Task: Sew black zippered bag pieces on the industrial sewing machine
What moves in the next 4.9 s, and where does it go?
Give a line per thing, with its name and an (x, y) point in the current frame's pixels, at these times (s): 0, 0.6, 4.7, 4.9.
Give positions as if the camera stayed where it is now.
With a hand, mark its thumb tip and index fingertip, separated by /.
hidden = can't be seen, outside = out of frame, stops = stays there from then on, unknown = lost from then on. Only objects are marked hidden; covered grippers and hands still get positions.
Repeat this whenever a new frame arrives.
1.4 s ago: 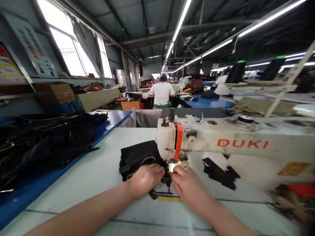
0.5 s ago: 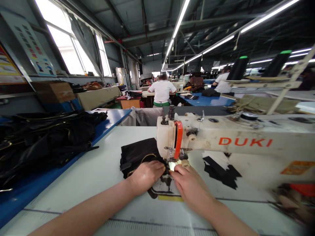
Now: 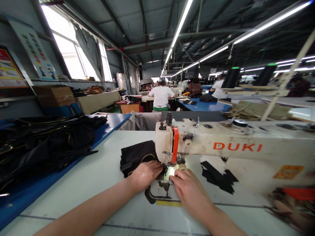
black zippered bag piece with white label: (140, 159) (140, 158) hidden outside
left hand: (162, 173)/(162, 174) (162, 172)/(161, 173) outside (103, 178)/(101, 184)

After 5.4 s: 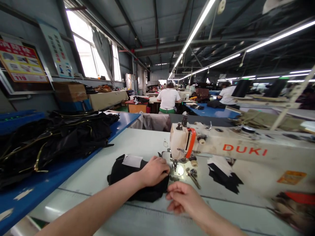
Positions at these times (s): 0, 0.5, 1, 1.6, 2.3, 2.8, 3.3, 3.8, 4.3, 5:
black zippered bag piece with white label: (138, 178) (140, 177) (144, 174) (150, 170) stops
left hand: (166, 174)/(166, 175) (167, 173)/(168, 172) (169, 168)/(168, 164) (171, 162)/(173, 158) (173, 164)/(178, 159) (172, 164)/(177, 159) (171, 164)/(175, 157) (168, 192)/(175, 184) (161, 160)/(160, 160) (164, 161)/(166, 160)
right hand: (169, 191)/(168, 190) (172, 185)/(168, 189) (176, 183)/(172, 186) (179, 179)/(176, 179) (179, 181)/(176, 181) (181, 181)/(175, 181) (181, 181)/(175, 181) (183, 185)/(173, 183) stops

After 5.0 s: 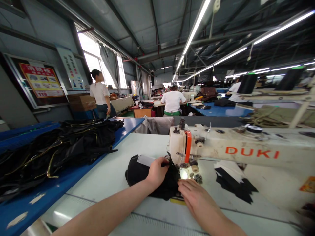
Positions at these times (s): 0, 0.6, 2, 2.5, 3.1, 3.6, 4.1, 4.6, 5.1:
black zippered bag piece with white label: (152, 176) (152, 175) (151, 176) (151, 178) (151, 177) (151, 177) (152, 175) (152, 175) (139, 193)
left hand: (166, 166)/(169, 165) (174, 172)/(176, 174) (177, 177)/(173, 178) (177, 176)/(174, 178) (178, 179)/(176, 182) (176, 182)/(179, 182) (176, 180)/(180, 178) (177, 177)/(180, 176) (160, 188)/(169, 185)
right hand: (186, 192)/(177, 192) (187, 196)/(174, 191) (185, 198)/(174, 190) (185, 200)/(174, 191) (187, 211)/(173, 202) (186, 184)/(181, 188) (186, 184)/(180, 185) (187, 185)/(180, 184) (183, 194)/(176, 200)

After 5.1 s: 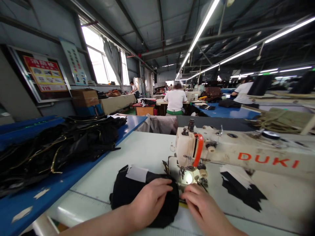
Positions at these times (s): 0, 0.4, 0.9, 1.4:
black zippered bag piece with white label: (144, 195) (145, 196) (137, 221) outside
left hand: (165, 191)/(174, 189) (161, 185)/(164, 180) (153, 216)/(159, 205) outside
right hand: (189, 199)/(182, 204) (174, 185)/(179, 195) (171, 189)/(176, 199) (173, 218)/(181, 228)

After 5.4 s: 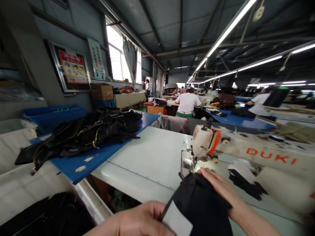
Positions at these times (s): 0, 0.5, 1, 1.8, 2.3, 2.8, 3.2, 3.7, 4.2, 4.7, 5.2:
black zippered bag piece with white label: (197, 210) (154, 169) (161, 165) (169, 161) (169, 160) (153, 135) (154, 148) (160, 158) (166, 160) (166, 161) (174, 156)
right hand: (203, 168)/(199, 172) (178, 177)/(175, 168) (179, 157)/(178, 157) (185, 161)/(180, 161) (183, 158)/(181, 160) (163, 133)/(159, 128) (175, 159)/(170, 159) (188, 169)/(182, 172) (191, 183)/(184, 179) (193, 186)/(186, 182) (202, 178)/(195, 175)

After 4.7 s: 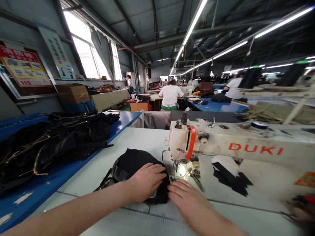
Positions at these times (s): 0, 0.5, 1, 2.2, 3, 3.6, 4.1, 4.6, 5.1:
black zippered bag piece with white label: (139, 174) (151, 164) (151, 165) (152, 167) (153, 168) (151, 168) stops
left hand: (162, 181)/(168, 178) (172, 168)/(177, 168) (172, 169)/(177, 169) (169, 163)/(167, 168) (175, 178)/(173, 180) (178, 179)/(176, 181) (178, 182)/(181, 179) (174, 183)/(181, 180) (174, 183)/(180, 182)
right hand: (174, 200)/(165, 196) (184, 185)/(176, 183) (185, 186)/(177, 184) (186, 188)/(177, 185) (186, 194)/(178, 195) (188, 195)/(177, 194) (188, 196)/(176, 193) (190, 199)/(179, 198) (189, 181)/(179, 178)

